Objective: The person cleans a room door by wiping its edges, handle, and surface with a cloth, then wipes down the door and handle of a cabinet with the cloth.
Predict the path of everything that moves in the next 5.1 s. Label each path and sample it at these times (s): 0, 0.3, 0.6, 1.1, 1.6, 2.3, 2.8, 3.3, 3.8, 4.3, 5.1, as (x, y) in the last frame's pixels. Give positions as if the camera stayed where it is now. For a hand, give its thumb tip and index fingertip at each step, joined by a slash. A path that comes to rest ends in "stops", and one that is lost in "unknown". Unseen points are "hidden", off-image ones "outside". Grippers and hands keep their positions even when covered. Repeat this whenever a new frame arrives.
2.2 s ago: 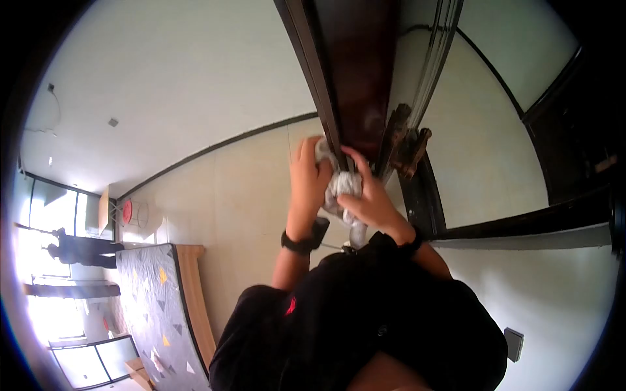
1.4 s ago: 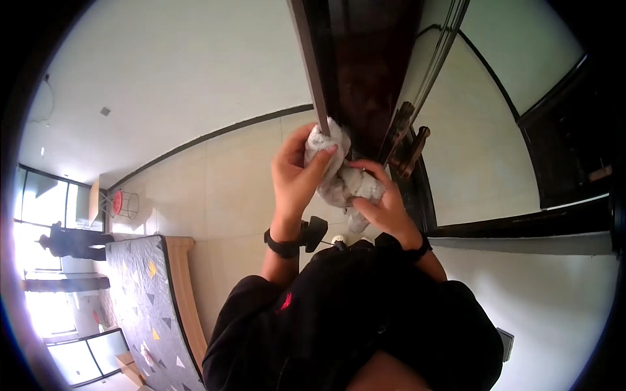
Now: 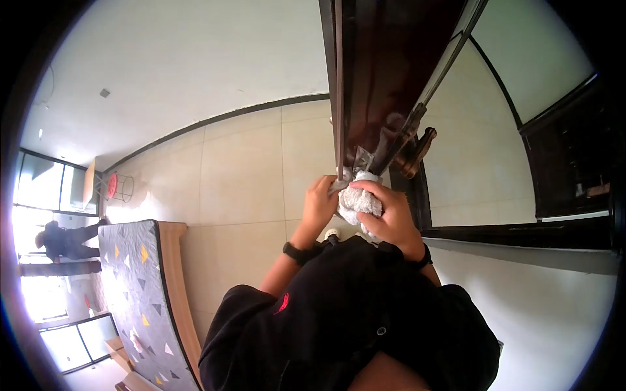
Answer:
white cleaning cloth: (359, 199) (351, 194) (323, 171) (339, 164) (344, 186) (357, 205) (344, 210) (349, 201) (360, 190) (339, 151) (314, 183)
left hand: (335, 186)/(335, 175) (314, 180)/(313, 173) (278, 152)/(273, 137) (333, 146)/(322, 130) (339, 181)/(325, 172) (346, 164)/(334, 157) (334, 173)/(323, 163) (335, 149)/(323, 137) (329, 176)/(329, 171) (329, 184)/(334, 178) (303, 165)/(285, 130)
right hand: (361, 208)/(356, 181) (357, 207)/(353, 180) (362, 194)/(374, 160) (354, 187)/(355, 160) (383, 197)/(373, 191) (404, 205)/(392, 202) (386, 204)/(378, 206) (387, 209)/(381, 209) (369, 209)/(368, 186) (321, 158)/(333, 123) (346, 176)/(347, 158)

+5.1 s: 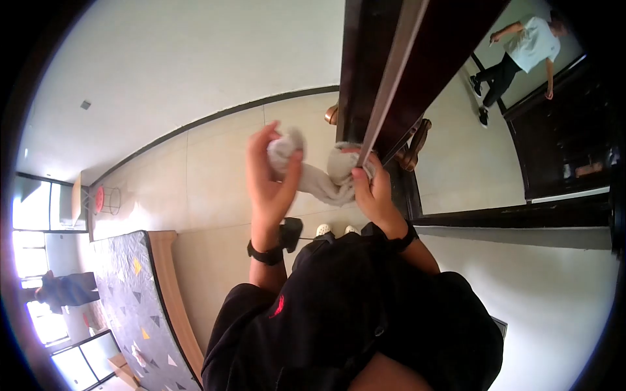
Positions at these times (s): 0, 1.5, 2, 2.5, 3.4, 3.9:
white cleaning cloth: (321, 176) (395, 206) (443, 207) (439, 201) (419, 211) (401, 202)
dark brown door with bronze handles: (393, 83) (468, 118) (500, 137) (491, 141) (470, 141) (472, 142)
left hand: (309, 157)/(289, 122) (389, 196)/(395, 177) (414, 197)/(424, 172) (409, 200)/(424, 185) (403, 220)/(405, 215) (375, 157)/(377, 146)
right hand: (352, 167)/(352, 149) (407, 201)/(410, 188) (445, 236)/(454, 197) (441, 193)/(469, 192) (428, 203)/(447, 205) (427, 220)/(438, 217)

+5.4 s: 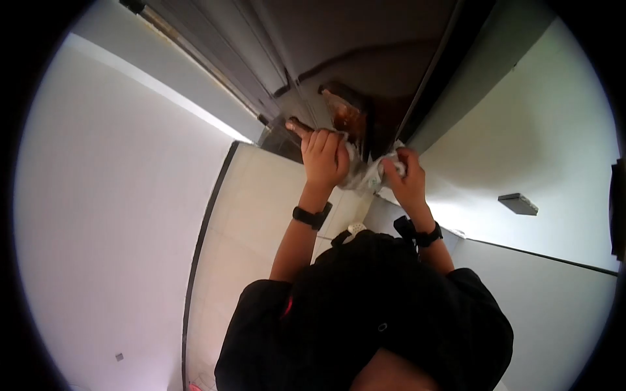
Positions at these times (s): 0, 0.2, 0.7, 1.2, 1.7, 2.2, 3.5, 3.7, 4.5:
white cleaning cloth: (369, 172) (364, 176) (354, 190) (363, 192) (381, 169) (390, 153) (397, 135) (400, 130) (369, 109)
dark brown door with bronze handles: (328, 73) (302, 68) (295, 83) (299, 68) (300, 55) (300, 49) (310, 34) (311, 30) (296, 46)
left hand: (337, 144)/(339, 139) (336, 150)/(336, 145) (328, 162)/(328, 157) (344, 145)/(344, 141) (365, 123)/(364, 117) (371, 113)/(369, 108) (380, 101)/(379, 96) (383, 100)/(380, 94) (390, 87)/(382, 79)
right hand: (384, 162)/(396, 151) (378, 168)/(387, 156) (370, 181)/(383, 168) (366, 209)/(384, 193) (389, 186)/(400, 169) (408, 172)/(406, 155) (405, 153)/(404, 136) (406, 140)/(409, 125) (384, 93)/(383, 93)

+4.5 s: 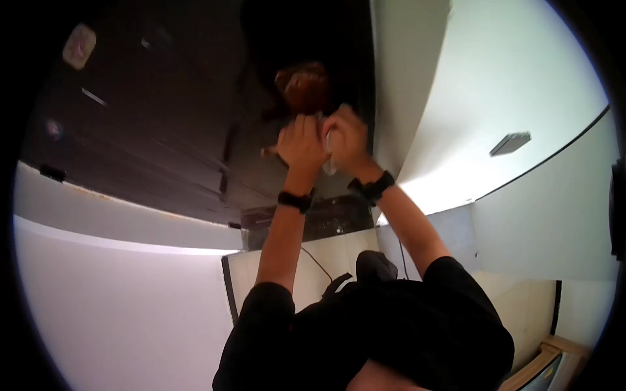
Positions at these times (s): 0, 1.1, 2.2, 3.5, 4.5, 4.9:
white cleaning cloth: (328, 147) (250, 109) (182, 80) (277, 88) (282, 96) (280, 99)
dark brown door with bronze handles: (215, 127) (188, 123) stops
left hand: (333, 109)/(320, 106) (241, 132)/(227, 129) (154, 72)/(156, 55) (243, 113)/(248, 95) (257, 130)/(257, 112) (257, 129)/(258, 112)
right hand: (332, 119)/(331, 121) (242, 96)/(231, 88) (195, 42)/(205, 1) (287, 86)/(332, 67) (291, 115)/(304, 103) (293, 118)/(305, 109)

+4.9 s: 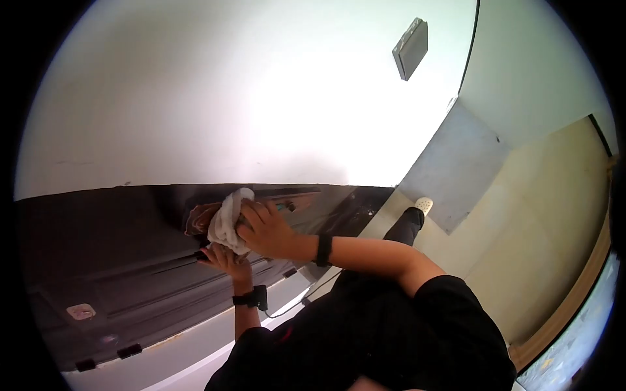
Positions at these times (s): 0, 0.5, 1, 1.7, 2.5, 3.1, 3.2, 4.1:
white cleaning cloth: (228, 221) (228, 238) (261, 256) (285, 248) (260, 230) (313, 269) (314, 271) (247, 257)
dark brown door with bronze handles: (201, 264) (194, 270) (195, 270) (213, 287) (184, 246) (211, 290) (213, 307) (196, 281)
left hand: (237, 244)/(226, 236) (239, 255)/(220, 246) (244, 252)/(233, 242) (250, 270)/(241, 262) (237, 258)/(226, 248) (272, 293)/(268, 289) (287, 289)/(283, 283) (262, 262)/(240, 260)
right hand: (245, 232)/(245, 224) (244, 241)/(245, 235) (282, 253)/(276, 246) (288, 236)/(285, 223) (255, 221)/(241, 188) (292, 264)/(273, 251) (298, 268)/(282, 251) (255, 261)/(240, 255)

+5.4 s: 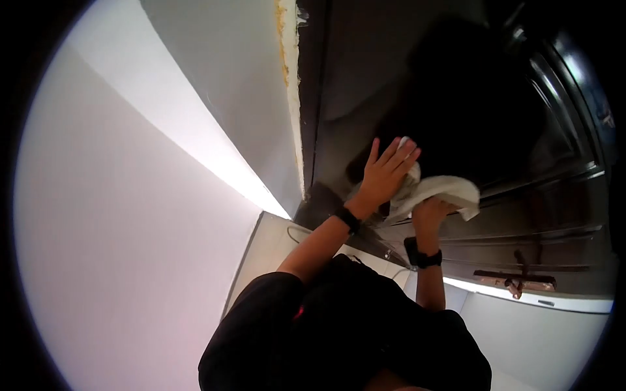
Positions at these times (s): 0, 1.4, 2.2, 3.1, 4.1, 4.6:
white cleaning cloth: (433, 190) (371, 164) (434, 223) outside outside (538, 388)
left hand: (405, 159)/(420, 143) (342, 138)/(345, 115) (419, 190)/(433, 174) outside/(447, 388) outside (540, 388)/(548, 382)
right hand: (421, 195)/(436, 186) (358, 171)/(370, 164) (431, 220)/(446, 214) outside outside outside

